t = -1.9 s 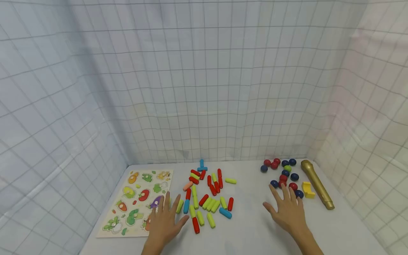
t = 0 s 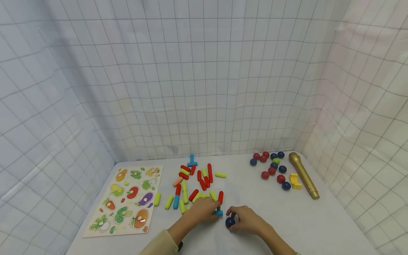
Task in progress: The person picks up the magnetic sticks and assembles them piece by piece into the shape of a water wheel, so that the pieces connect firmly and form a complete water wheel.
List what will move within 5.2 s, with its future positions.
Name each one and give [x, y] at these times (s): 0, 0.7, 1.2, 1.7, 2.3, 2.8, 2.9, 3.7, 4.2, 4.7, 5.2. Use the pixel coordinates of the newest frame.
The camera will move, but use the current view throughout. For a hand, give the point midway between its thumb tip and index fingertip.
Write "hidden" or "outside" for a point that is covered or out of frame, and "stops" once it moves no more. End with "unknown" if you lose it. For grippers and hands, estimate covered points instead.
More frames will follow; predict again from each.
dark blue magnetic ball: [230, 222] [224, 226] [224, 227] [223, 224] [224, 226] [223, 225] [222, 226] [222, 226] [219, 226] stops
blue magnetic stick: [217, 212] [216, 232] [219, 241] [219, 238] [228, 243] [231, 241] [231, 240] [228, 230] [227, 224] hidden hidden
lime green magnetic stick: [201, 215] [201, 215] [202, 215] [213, 224] [218, 239] [220, 241] [220, 241] [231, 240] [234, 239] hidden hidden
lime green magnetic stick: [190, 213] [190, 213] hidden hidden hidden [209, 223] [213, 227] [217, 240] [219, 242] [221, 244] [226, 242]
red magnetic stick: [185, 219] [185, 219] [185, 219] [185, 219] [185, 219] [185, 219] [185, 219] [186, 224] [208, 223] [208, 234] [212, 239]
left hand: [212, 216] [210, 235] [197, 214] [206, 226] [191, 218] [204, 224] [208, 229] [181, 220] [200, 224] [201, 226] [183, 212]
right hand: [221, 224] [214, 230] [216, 228] [215, 225] [215, 226] [214, 227] [213, 228] [213, 227] [211, 227] stops

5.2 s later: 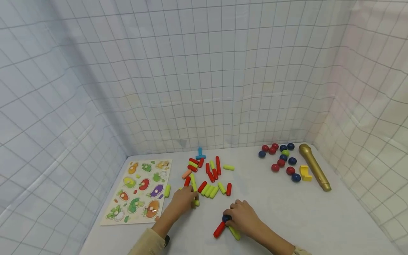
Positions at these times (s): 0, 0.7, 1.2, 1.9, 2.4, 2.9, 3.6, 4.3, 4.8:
blue magnetic stick: hidden [229, 204] [219, 209] [221, 207] [221, 207] [219, 207] [215, 207] stops
lime green magnetic stick: [235, 232] hidden hidden hidden hidden hidden [232, 217] [233, 219] [229, 221]
red magnetic stick: [219, 229] [224, 231] [236, 233] [233, 232] [233, 232] [232, 231] [227, 230] [226, 232] [220, 231]
lime green magnetic stick: [196, 201] [216, 222] [224, 233] [221, 230] [221, 230] [220, 230] [216, 229] hidden hidden
blue magnetic stick: [184, 193] [184, 193] [186, 191] [193, 199] [198, 206] [217, 220] [213, 219] hidden hidden
red magnetic stick: [187, 181] [187, 181] [187, 181] [189, 191] stops
right hand: [218, 221] [220, 219] [219, 221] [218, 219] [219, 219] [218, 219] [227, 214] unknown

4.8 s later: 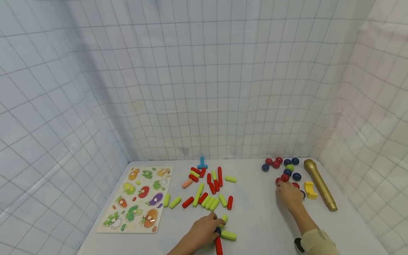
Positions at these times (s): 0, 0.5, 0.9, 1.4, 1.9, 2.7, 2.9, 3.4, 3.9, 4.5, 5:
dark blue magnetic ball: [218, 232] [219, 232] [217, 235] [217, 237] hidden hidden hidden hidden hidden hidden [218, 244]
blue magnetic stick: [213, 218] [210, 217] [215, 218] [216, 218] [218, 219] [209, 220] hidden hidden hidden hidden outside
lime green magnetic stick: [228, 235] [229, 233] [227, 242] [226, 244] [226, 245] [227, 240] [226, 234] [231, 238] [228, 237] [229, 236] [229, 234]
red magnetic stick: [219, 246] [220, 246] [215, 248] [214, 250] [212, 252] [218, 252] [223, 251] outside outside stops
lime green magnetic stick: hidden [207, 248] hidden hidden hidden hidden outside outside outside outside outside
red magnetic ball: [279, 181] [278, 183] [264, 191] [233, 217] [233, 218] [226, 214] [217, 211] [218, 214] [210, 220] [213, 218] [212, 217]
dark blue magnetic ball: [302, 194] [302, 194] [302, 194] [302, 194] [302, 194] [302, 194] [302, 194] [283, 200] [263, 206] [239, 224] [237, 227]
left hand: [216, 231] [216, 235] [214, 238] [214, 238] [215, 239] [215, 239] [215, 240] [221, 240] [219, 241] [221, 238] [220, 244]
right hand: [271, 189] [271, 185] [256, 192] [225, 218] [224, 220] [237, 204] [266, 189] [287, 195] [256, 207] [230, 225] [244, 204]

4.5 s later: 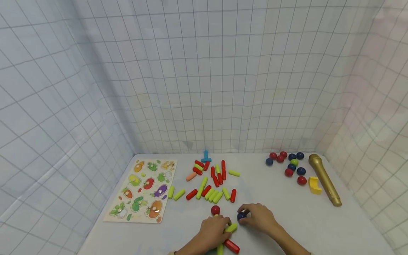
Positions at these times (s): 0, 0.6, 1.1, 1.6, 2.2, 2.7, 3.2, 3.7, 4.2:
blue magnetic stick: hidden [208, 250] [212, 251] [217, 252] [218, 253] [217, 252] [217, 252] [223, 251] [218, 254]
lime green magnetic stick: [231, 228] [232, 226] [230, 228] hidden hidden [218, 216] [219, 216] [216, 216] hidden
red magnetic stick: [231, 246] [231, 245] [234, 247] [228, 229] [228, 228] [229, 228] [229, 227] [229, 224] [222, 217]
lime green magnetic stick: [220, 249] [221, 249] [224, 247] [227, 246] [228, 244] [227, 244] [228, 243] [230, 242] [232, 232]
blue magnetic stick: hidden hidden hidden hidden hidden hidden [202, 250] [205, 253] [233, 247]
red magnetic ball: [215, 210] [215, 210] [206, 219] [191, 229] [191, 229] [191, 227] [191, 225] [194, 241] outside
dark blue magnetic ball: [242, 217] [239, 220] [234, 220] [219, 209] [219, 209] [220, 209] [219, 208] [215, 209] [203, 216]
red magnetic ball: [302, 181] [302, 181] [292, 185] [284, 190] [248, 212] [237, 221] [237, 222] [234, 218] [222, 210]
red magnetic ball: [289, 172] [289, 172] [289, 172] [289, 172] [289, 172] [289, 172] [289, 172] [278, 181] [266, 190]
left hand: [224, 230] [222, 236] [224, 246] [217, 233] [218, 232] [217, 224] [217, 240] [219, 241] [226, 236]
right hand: [233, 218] [247, 198] [283, 183] [276, 189] [240, 214] [228, 223] [254, 194] [278, 171] [258, 192]

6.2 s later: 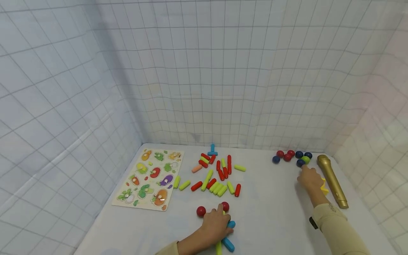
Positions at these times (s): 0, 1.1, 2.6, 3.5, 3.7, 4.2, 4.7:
blue magnetic stick: [228, 244] [228, 243] [230, 241] [232, 229] [233, 229] [233, 227] hidden
lime green magnetic stick: [219, 249] [219, 248] [219, 249] [222, 242] [223, 243] [232, 244] [240, 247]
lime green magnetic stick: hidden hidden hidden hidden hidden [217, 236] [225, 239]
red magnetic stick: hidden hidden hidden [203, 214] [204, 214] [222, 224] [225, 222]
lime green magnetic stick: [224, 212] hidden [221, 213] [219, 208] [219, 208] [229, 214] [234, 214]
blue magnetic stick: [231, 225] [232, 225] [232, 225] [230, 215] [231, 215] hidden hidden
red magnetic ball: hidden hidden hidden [225, 254] outside outside outside
dark blue magnetic ball: hidden hidden hidden hidden hidden [206, 245] [214, 247]
red magnetic ball: [201, 211] [201, 211] [200, 212] [198, 211] [198, 211] [206, 213] [214, 215]
red magnetic ball: [225, 207] [224, 206] [223, 206] [219, 199] [219, 200] [229, 203] [232, 204]
dark blue magnetic ball: hidden [240, 217] [240, 222] [236, 210] [236, 210] [247, 213] [253, 214]
dark blue magnetic ball: [276, 159] [276, 159] [271, 169] [242, 230] [243, 230] hidden hidden
left hand: [224, 226] [226, 224] [223, 239] [224, 226] [225, 228] [221, 209] [227, 189]

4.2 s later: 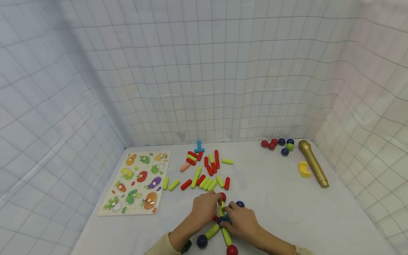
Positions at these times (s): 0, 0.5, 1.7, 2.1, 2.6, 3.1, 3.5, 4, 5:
dark blue magnetic ball: [221, 221] [227, 221] [243, 218] [243, 219] [243, 215] [242, 210] stops
lime green magnetic stick: [227, 237] [235, 238] hidden hidden hidden [246, 224] [242, 224] [241, 222] [237, 217]
lime green magnetic stick: [212, 231] [220, 232] [242, 232] [243, 231] [241, 227] [233, 216] [232, 213] [231, 209] [232, 203]
red magnetic stick: [215, 218] [218, 217] [233, 221] [233, 221] [232, 215] [233, 202] [235, 200] [236, 198] [240, 194]
lime green magnetic stick: [222, 208] [227, 208] [235, 208] [235, 208] [237, 204] [243, 195] [247, 195] [249, 195] hidden
red magnetic ball: [232, 250] [241, 250] hidden hidden [266, 237] [248, 239] [240, 237] [239, 236] [230, 229]
dark blue magnetic ball: [202, 242] [210, 242] [241, 247] [241, 247] [236, 241] [222, 221] [220, 216] [220, 209] [221, 199]
red magnetic ball: [199, 210] [207, 211] [220, 223] [221, 224] [221, 215] [224, 196] [228, 191] [230, 189] [237, 185]
red magnetic ball: [222, 197] [224, 198] [228, 199] [227, 199] [231, 194] [244, 188] [249, 189] [251, 189] [259, 191]
dark blue magnetic ball: [240, 205] [245, 204] [249, 196] [248, 194] [254, 194] [262, 196] [264, 198] [266, 200] hidden
dark blue magnetic ball: hidden hidden [264, 206] [264, 204] hidden hidden hidden hidden [264, 229]
lime green magnetic stick: [220, 182] [223, 184] [224, 211] [224, 210] [226, 204] [234, 191] [239, 190] [241, 189] [248, 189]
red magnetic stick: [227, 183] [227, 183] [227, 183] [227, 183] [221, 180] [218, 200] [221, 203] [225, 198] [230, 192]
left hand: [213, 204] [217, 184] [222, 202] [221, 184] [217, 178] [213, 192] [216, 193] [216, 188] [202, 188]
right hand: [216, 218] [219, 224] [235, 220] [234, 218] [236, 216] [234, 210] [235, 210] [236, 212] [236, 209]

